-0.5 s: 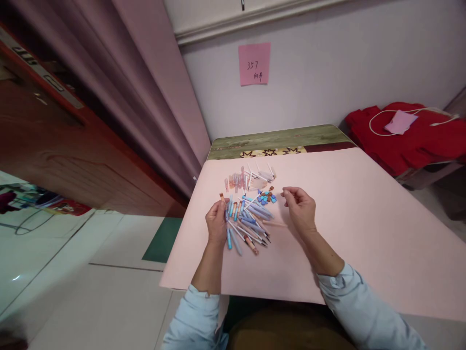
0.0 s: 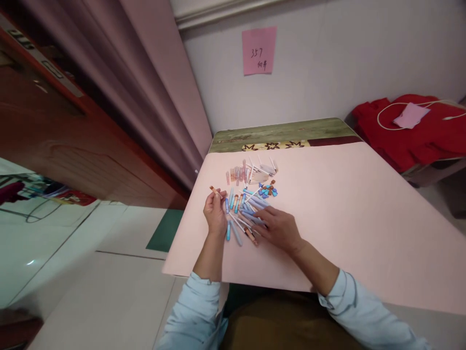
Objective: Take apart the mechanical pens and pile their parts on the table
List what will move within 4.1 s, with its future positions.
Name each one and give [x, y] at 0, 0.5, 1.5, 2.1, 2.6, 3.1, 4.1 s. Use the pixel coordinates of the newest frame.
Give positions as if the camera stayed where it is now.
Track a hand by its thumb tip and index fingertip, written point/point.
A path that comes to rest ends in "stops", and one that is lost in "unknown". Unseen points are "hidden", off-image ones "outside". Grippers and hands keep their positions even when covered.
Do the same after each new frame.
peach pen upper part with brown top: [215, 191] [215, 193] [217, 195] [212, 197] [208, 197] [219, 191] [213, 197]
right hand: [255, 223]/[255, 216] [267, 213]/[267, 215] [276, 216]/[272, 207] [270, 222]/[265, 209] [224, 245]/[225, 235] [293, 202]/[296, 196] [289, 197]/[285, 198]

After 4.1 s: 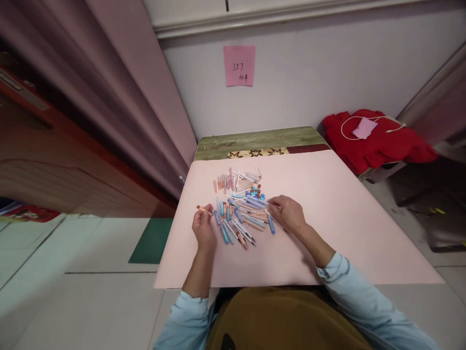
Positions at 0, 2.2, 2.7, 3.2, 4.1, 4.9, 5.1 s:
peach pen upper part with brown top: [203, 209] hidden hidden hidden [215, 203] [204, 207] [206, 205]
right hand: [272, 205]/[270, 205] [245, 242]/[244, 237] [283, 218]/[287, 207] [276, 222]/[277, 210] [277, 223]/[275, 215] [223, 205]/[225, 206] [218, 207]/[220, 208]

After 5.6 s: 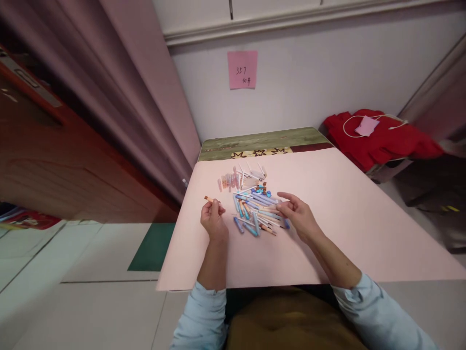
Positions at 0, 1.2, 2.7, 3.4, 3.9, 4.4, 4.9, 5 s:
peach pen upper part with brown top: [210, 199] [301, 224] [233, 217] [234, 216] [236, 216] [264, 222] [275, 236] [278, 241]
left hand: [218, 200]/[217, 203] [309, 225]/[303, 226] [232, 215]/[233, 216] [235, 216]/[236, 216] [237, 217]/[238, 216] [261, 221]/[262, 222] [281, 236]/[279, 237] [284, 239]/[282, 240]
right hand: [277, 204]/[277, 198] [327, 232]/[326, 231] [287, 225]/[280, 224] [268, 221]/[268, 222] [273, 218]/[274, 219] [286, 230]/[285, 227] [294, 240]/[291, 240] [297, 245]/[293, 246]

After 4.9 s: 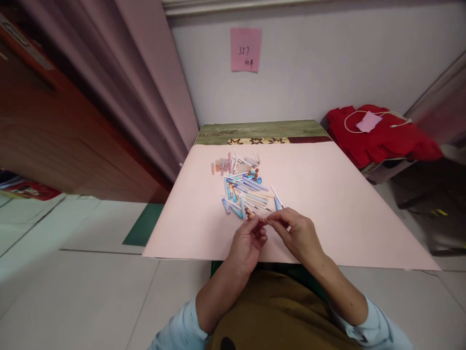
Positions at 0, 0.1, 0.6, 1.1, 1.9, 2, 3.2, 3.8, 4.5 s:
peach pen upper part with brown top: [254, 217] [257, 222] [256, 222] [229, 195] [244, 162] [248, 166] [256, 172] [248, 166] [241, 166]
left hand: [260, 216]/[258, 218] [263, 219]/[261, 221] [262, 220]/[260, 223] [230, 195]/[231, 196] [242, 164]/[243, 163] [244, 167]/[245, 164] [257, 171]/[258, 174] [245, 169]/[247, 169] [237, 167]/[240, 166]
right hand: [271, 221]/[269, 221] [273, 225]/[270, 226] [271, 225]/[268, 225] [264, 206]/[261, 206] [262, 195]/[260, 198] [266, 185]/[266, 187] [263, 171]/[260, 172] [279, 185]/[280, 187] [282, 206]/[284, 212]

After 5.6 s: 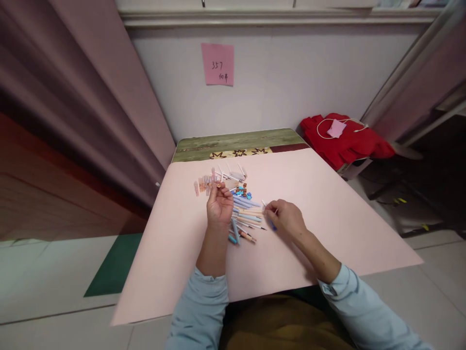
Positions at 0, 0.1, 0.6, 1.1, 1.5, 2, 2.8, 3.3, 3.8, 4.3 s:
peach pen upper part with brown top: [218, 185] [221, 185] [228, 184] [235, 187] [245, 192] [240, 188] [242, 189] [245, 194] stops
peach pen barrel: [251, 213] [251, 213] [251, 211] [259, 193] [252, 193] [244, 190] [246, 193] [251, 195] stops
white pen refill: [265, 207] [265, 207] [265, 207] [265, 207] [265, 207] [265, 207] [276, 181] [270, 166] [267, 168] [267, 168]
left hand: [215, 185]/[219, 184] [217, 185]/[220, 185] [226, 186]/[227, 185] [232, 187]/[236, 185] [246, 191]/[250, 189] [238, 188]/[242, 186] [239, 188]/[244, 189] [244, 192]/[247, 194] stops
right hand: [270, 211]/[267, 213] [267, 210]/[264, 211] [266, 211]/[262, 211] [262, 202]/[261, 203] [255, 200]/[255, 202] [275, 200]/[277, 205] [277, 175]/[277, 178] [273, 161]/[275, 157] [268, 164]/[269, 160] [268, 163]/[269, 160]

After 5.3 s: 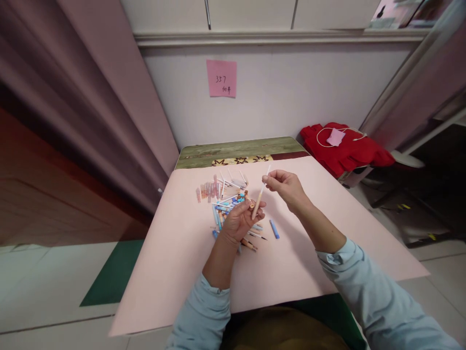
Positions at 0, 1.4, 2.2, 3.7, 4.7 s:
peach pen upper part with brown top: [251, 204] [254, 203] [245, 195] [242, 194] [247, 195]
white pen refill: [266, 179] [263, 194] [251, 199] [252, 200] hidden
left hand: [251, 202]/[254, 205] [254, 201]/[256, 205] [243, 195]/[245, 193] [249, 195]/[249, 194] [248, 193]/[248, 193]
right hand: [262, 177]/[267, 182] [262, 196]/[263, 198] [261, 206]/[260, 205] [266, 207]/[264, 205] [261, 201]/[262, 202]

